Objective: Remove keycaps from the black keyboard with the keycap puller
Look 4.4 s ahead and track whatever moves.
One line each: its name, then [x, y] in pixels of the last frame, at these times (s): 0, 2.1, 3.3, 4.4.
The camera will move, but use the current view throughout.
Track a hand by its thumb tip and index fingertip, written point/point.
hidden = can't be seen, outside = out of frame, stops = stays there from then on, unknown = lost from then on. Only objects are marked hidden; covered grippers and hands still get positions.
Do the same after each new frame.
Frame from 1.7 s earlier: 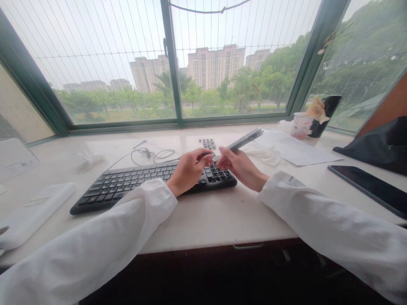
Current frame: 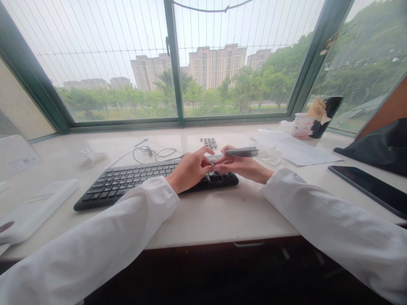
dark gray keycap puller tool: [242, 152] [252, 160] [231, 168] [236, 166]
small silver metal tool: [210, 158] hidden [203, 168] [204, 178]
left hand: [219, 168]/[216, 156] [215, 170]/[220, 168] [213, 168]/[216, 169] [211, 179]/[213, 182]
right hand: [217, 168]/[225, 158] [242, 163]/[250, 152] [221, 177]/[224, 165] [221, 166]/[228, 159]

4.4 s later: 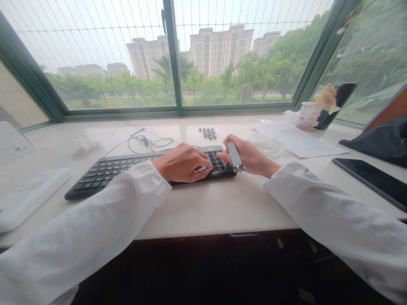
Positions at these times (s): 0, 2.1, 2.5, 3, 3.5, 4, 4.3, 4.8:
dark gray keycap puller tool: [235, 157] hidden [227, 179] [227, 171] [229, 169] [232, 163] [232, 161] [228, 173]
left hand: [208, 170]/[210, 173] [204, 169]/[204, 173] [204, 170]/[204, 174] [206, 168]/[201, 173] [206, 168]/[201, 173] [203, 162]/[200, 167] [205, 169]/[204, 174] [205, 169]/[202, 174]

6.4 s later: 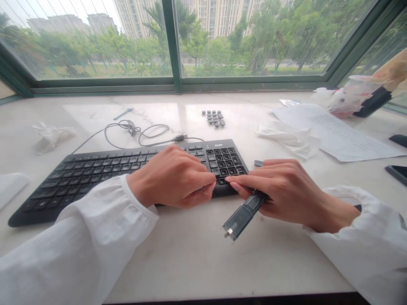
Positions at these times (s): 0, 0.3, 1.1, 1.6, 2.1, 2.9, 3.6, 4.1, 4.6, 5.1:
dark gray keycap puller tool: [246, 213] [244, 211] [244, 212] [243, 212] [242, 211] [242, 209] [248, 201] [243, 209] stops
left hand: [206, 181]/[202, 188] [208, 181]/[203, 186] [212, 182]/[203, 187] [212, 178]/[200, 183] [209, 180]/[202, 185] [210, 180]/[203, 186] [212, 181]/[210, 183] [211, 181]/[208, 183] [206, 181]/[202, 187] [208, 182]/[203, 187]
right hand: [246, 185]/[239, 190] [244, 185]/[235, 189] [238, 185]/[230, 183] [239, 185]/[233, 186] [240, 184]/[231, 183] [246, 185]/[236, 187] [246, 176]/[239, 179] [242, 184]/[239, 189] [245, 185]/[236, 189] [245, 185]/[233, 186]

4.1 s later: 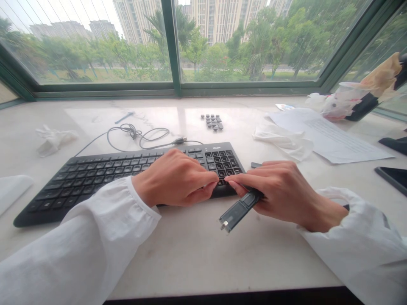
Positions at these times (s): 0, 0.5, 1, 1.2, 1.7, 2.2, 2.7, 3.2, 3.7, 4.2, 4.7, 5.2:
dark gray keycap puller tool: [241, 208] [241, 206] [241, 208] [242, 206] [244, 206] [262, 164] [248, 203] [237, 204] [238, 200] [236, 203] [246, 199] [278, 142]
small silver metal tool: hidden hidden [201, 186] [203, 185] [204, 187] [196, 174] hidden hidden hidden hidden [203, 189] [197, 167]
left hand: [211, 182]/[208, 184] [205, 182]/[202, 188] [208, 183]/[202, 188] [210, 183]/[201, 189] [209, 182]/[204, 188] [204, 170]/[203, 174] [212, 183]/[215, 184] [213, 183]/[213, 184] [212, 184]/[215, 185] [212, 185]/[215, 187] [212, 185]/[215, 187] [204, 162]/[205, 164]
right hand: [240, 184]/[237, 189] [243, 186]/[234, 189] [242, 185]/[232, 187] [240, 185]/[231, 187] [239, 184]/[230, 184] [251, 159]/[245, 165] [242, 185]/[234, 187] [238, 185]/[240, 192] [239, 184]/[237, 191] [237, 185]/[232, 191] [243, 179]/[233, 177] [264, 150]/[259, 151]

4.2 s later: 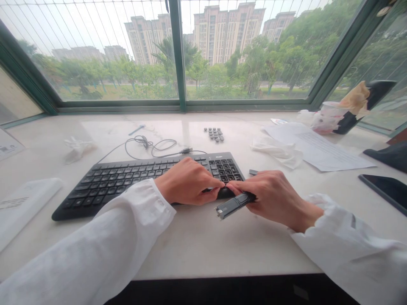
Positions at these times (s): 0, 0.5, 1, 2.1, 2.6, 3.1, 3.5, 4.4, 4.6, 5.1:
dark gray keycap puller tool: [237, 203] [245, 199] [270, 152] [219, 143] [228, 142] [236, 136] [239, 131] [236, 133] stops
small silver metal tool: hidden [208, 192] [203, 173] hidden hidden hidden hidden hidden hidden hidden
long black keycap: [254, 173] [254, 173] [254, 173] [210, 151] [203, 151] [204, 139] [208, 140] hidden hidden hidden
left hand: [215, 187]/[218, 191] [216, 187]/[218, 190] [209, 168]/[210, 170] [213, 160]/[209, 150] [202, 156]/[198, 151] [203, 143]/[198, 141] [207, 142]/[204, 140] [217, 140]/[214, 137] stops
right hand: [237, 188]/[233, 194] [242, 182]/[234, 181] [259, 159]/[255, 160] [211, 160]/[217, 153] [226, 146]/[224, 147] [242, 139]/[244, 142] [239, 133]/[244, 141] [239, 135]/[243, 141] stops

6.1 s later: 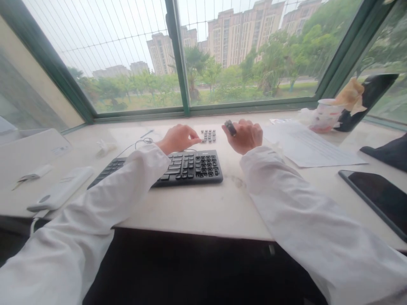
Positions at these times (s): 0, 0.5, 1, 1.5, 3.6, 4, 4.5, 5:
dark gray keycap puller tool: [231, 128] [231, 133] [224, 137] [220, 136] hidden [206, 127] [212, 132] [213, 132]
left hand: [202, 141]/[198, 143] [195, 153]/[190, 156] [196, 153]/[189, 157] [197, 154]/[189, 158] [204, 152]/[203, 154] [202, 150]/[201, 152] [202, 148]/[200, 150] [202, 163]/[198, 159]
right hand: [225, 127]/[231, 133] [207, 141]/[214, 146] [200, 150]/[208, 152] [197, 150]/[208, 152] unknown

